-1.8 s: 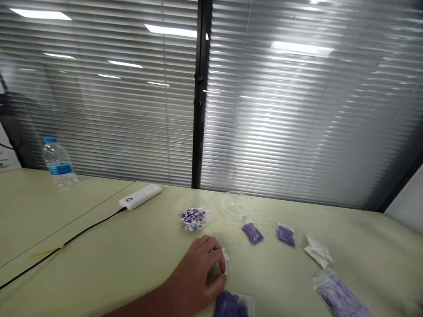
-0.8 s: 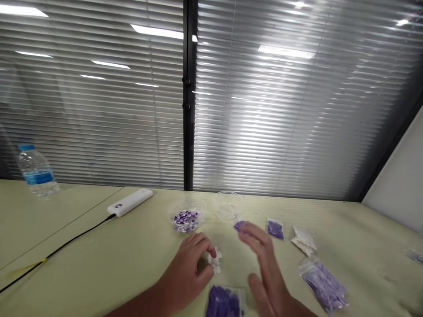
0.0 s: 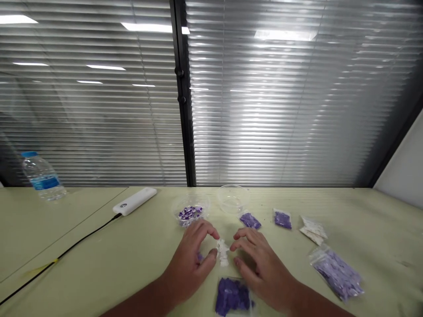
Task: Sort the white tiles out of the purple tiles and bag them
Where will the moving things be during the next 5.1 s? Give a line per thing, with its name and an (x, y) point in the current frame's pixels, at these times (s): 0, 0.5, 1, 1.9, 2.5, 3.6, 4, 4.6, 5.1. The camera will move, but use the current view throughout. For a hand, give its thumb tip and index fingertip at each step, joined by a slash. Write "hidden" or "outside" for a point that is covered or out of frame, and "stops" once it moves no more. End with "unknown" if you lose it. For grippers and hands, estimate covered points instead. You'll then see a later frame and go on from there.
zip bag of dark purple tiles: (233, 296) (233, 303) outside stops
small zip bag of white tiles: (311, 236) (311, 236) (311, 236) (311, 236) (316, 239) (231, 256) (226, 254) (227, 251) (223, 257)
small zip bag of white tiles: (315, 227) (315, 227) (315, 227) (315, 227) (309, 225) (252, 251) (249, 251) (288, 210) (304, 237)
left hand: (209, 248)/(216, 241) (176, 207)/(178, 197) (190, 213)/(188, 204) (190, 212)/(188, 201) (216, 259)/(207, 273) (230, 255)/(233, 268) (231, 256)/(234, 258) (228, 251)/(226, 269) (227, 254)/(225, 267)
right hand: (241, 260)/(234, 255) (230, 314)/(227, 292) (247, 239)/(247, 249) (299, 221)/(312, 230) (306, 237)/(318, 234) (243, 257)/(251, 283) (241, 258)/(246, 278) (284, 215)/(284, 216) (247, 235)/(244, 243)

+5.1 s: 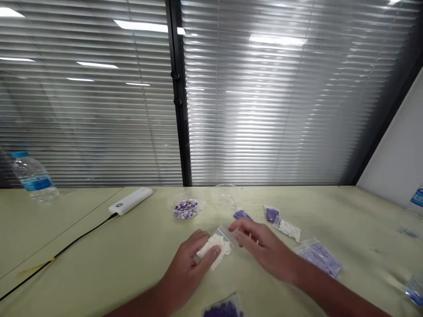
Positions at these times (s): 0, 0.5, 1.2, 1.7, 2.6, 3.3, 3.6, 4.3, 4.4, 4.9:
small zip bag of white tiles: (215, 247) (215, 225) (221, 237) (217, 245) (209, 238) (208, 231) (210, 232) (215, 242) (215, 243) (207, 229)
pile of loose white tiles: (218, 246) (218, 246) (218, 246) (218, 246) (218, 246) (220, 244) (220, 247) (227, 253) (227, 253) (222, 244)
left hand: (220, 245)/(218, 257) (208, 231)/(203, 229) (211, 248)/(209, 258) (221, 260)/(224, 229) (213, 240)/(215, 220) (212, 235)/(209, 212) (215, 239)/(212, 214) (221, 252)/(220, 229) (220, 254)/(221, 230) (209, 229)/(210, 215)
right hand: (238, 227)/(235, 235) (227, 233)/(229, 243) (229, 252)/(235, 260) (224, 251)/(227, 259) (226, 238)/(228, 249) (220, 247)/(220, 248) (222, 249)/(225, 250) (221, 225)/(219, 227) (224, 220)/(221, 226) (224, 259)/(221, 243)

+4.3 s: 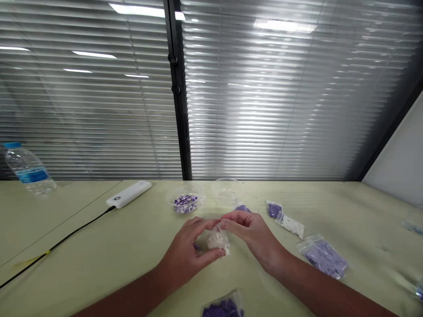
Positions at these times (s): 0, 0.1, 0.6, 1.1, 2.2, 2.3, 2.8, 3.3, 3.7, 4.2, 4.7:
small zip bag of white tiles: (215, 239) (215, 240) (206, 226) (204, 224) (204, 227) (204, 226) (206, 230) (207, 231) (210, 235) (213, 238) (213, 233)
pile of loose white tiles: (227, 250) (227, 250) (222, 241) (218, 246) (223, 242) (223, 242) (223, 242) (222, 244) (226, 246) (228, 243) (228, 243)
left hand: (220, 249)/(220, 226) (220, 251)/(221, 227) (208, 225)/(209, 210) (208, 225)/(208, 210) (209, 228)/(210, 212) (209, 229)/(210, 213) (212, 234)/(213, 214) (213, 236)/(213, 215) (216, 242)/(218, 219) (219, 247)/(222, 223) (216, 240)/(217, 218)
right hand: (221, 221)/(219, 223) (224, 216)/(221, 222) (224, 257)/(221, 240) (220, 257)/(208, 241) (228, 240)/(223, 235) (229, 241)/(223, 235) (232, 232)/(228, 234) (228, 242)/(228, 242) (233, 246)/(231, 247) (224, 226)/(225, 230) (234, 215)/(227, 225)

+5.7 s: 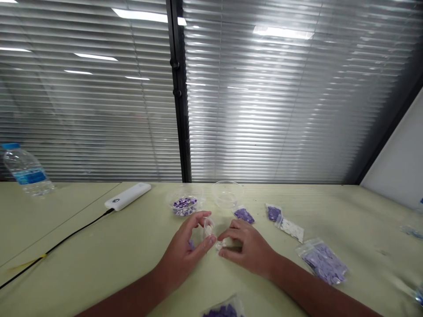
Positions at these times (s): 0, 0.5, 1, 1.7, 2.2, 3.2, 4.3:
small zip bag of white tiles: (209, 229) (209, 229) (209, 230) (218, 236) (217, 241) (210, 233) (210, 234)
left hand: (211, 235)/(210, 216) (211, 235)/(209, 216) (211, 235)/(211, 216) (218, 248)/(220, 222) (220, 253)/(223, 226) (213, 239)/(213, 218) (213, 240)/(213, 218)
right hand: (222, 251)/(220, 243) (225, 245)/(222, 249) (219, 248)/(220, 251) (225, 224)/(222, 230) (226, 234)/(221, 232) (234, 246)/(228, 247) (224, 244)/(223, 248)

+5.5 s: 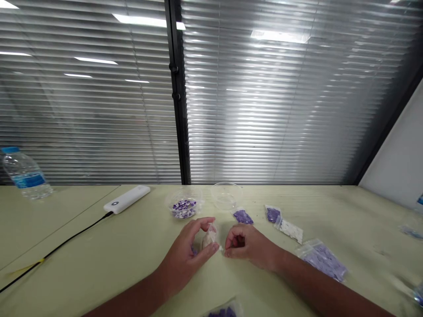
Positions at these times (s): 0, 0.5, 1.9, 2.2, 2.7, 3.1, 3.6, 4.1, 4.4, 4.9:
small zip bag of white tiles: (210, 237) (215, 244) (211, 238) (212, 237) (212, 238) (211, 238) (211, 238) (212, 239) (214, 244) (213, 244)
pile of loose white tiles: (223, 251) (228, 252) (227, 253) (226, 252) (227, 250) (224, 252) (228, 257) (232, 255) stops
left hand: (214, 243)/(214, 222) (219, 255)/(221, 228) (216, 246)/(214, 223) (216, 246)/(215, 223) (215, 246)/(215, 222) (215, 247)/(215, 222) (214, 246)/(215, 222) (216, 248)/(217, 223) (219, 255)/(221, 229) (218, 254)/(221, 227)
right hand: (224, 254)/(228, 251) (222, 236)/(221, 233) (234, 248)/(229, 251) (233, 251)/(221, 247) (230, 245)/(225, 248) (224, 253)/(227, 252) (231, 257)/(232, 257) (229, 235)/(234, 243) (221, 235)/(225, 241) (224, 229)/(220, 237)

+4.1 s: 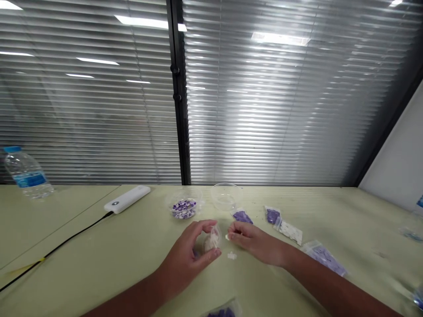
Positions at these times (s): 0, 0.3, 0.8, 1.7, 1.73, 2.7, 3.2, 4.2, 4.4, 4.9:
small zip bag of white tiles: (211, 240) (213, 245) (213, 245) (204, 226) (205, 226) (213, 246) stops
left hand: (215, 249)/(217, 224) (218, 256)/(221, 229) (218, 254)/(220, 227) (208, 228)/(205, 215) (208, 228)/(205, 216) (218, 256)/(219, 231) (218, 254)/(218, 230) (220, 259)/(223, 235) (219, 259)/(223, 232) (218, 258)/(221, 232)
right hand: (228, 235)/(233, 243) (221, 235)/(224, 241) (224, 230)/(219, 238) (225, 261)/(213, 263) (229, 258)/(217, 262) (233, 259)/(223, 252) (227, 260)/(228, 256) (221, 240)/(220, 245) (220, 240)/(219, 242) (232, 227)/(230, 237)

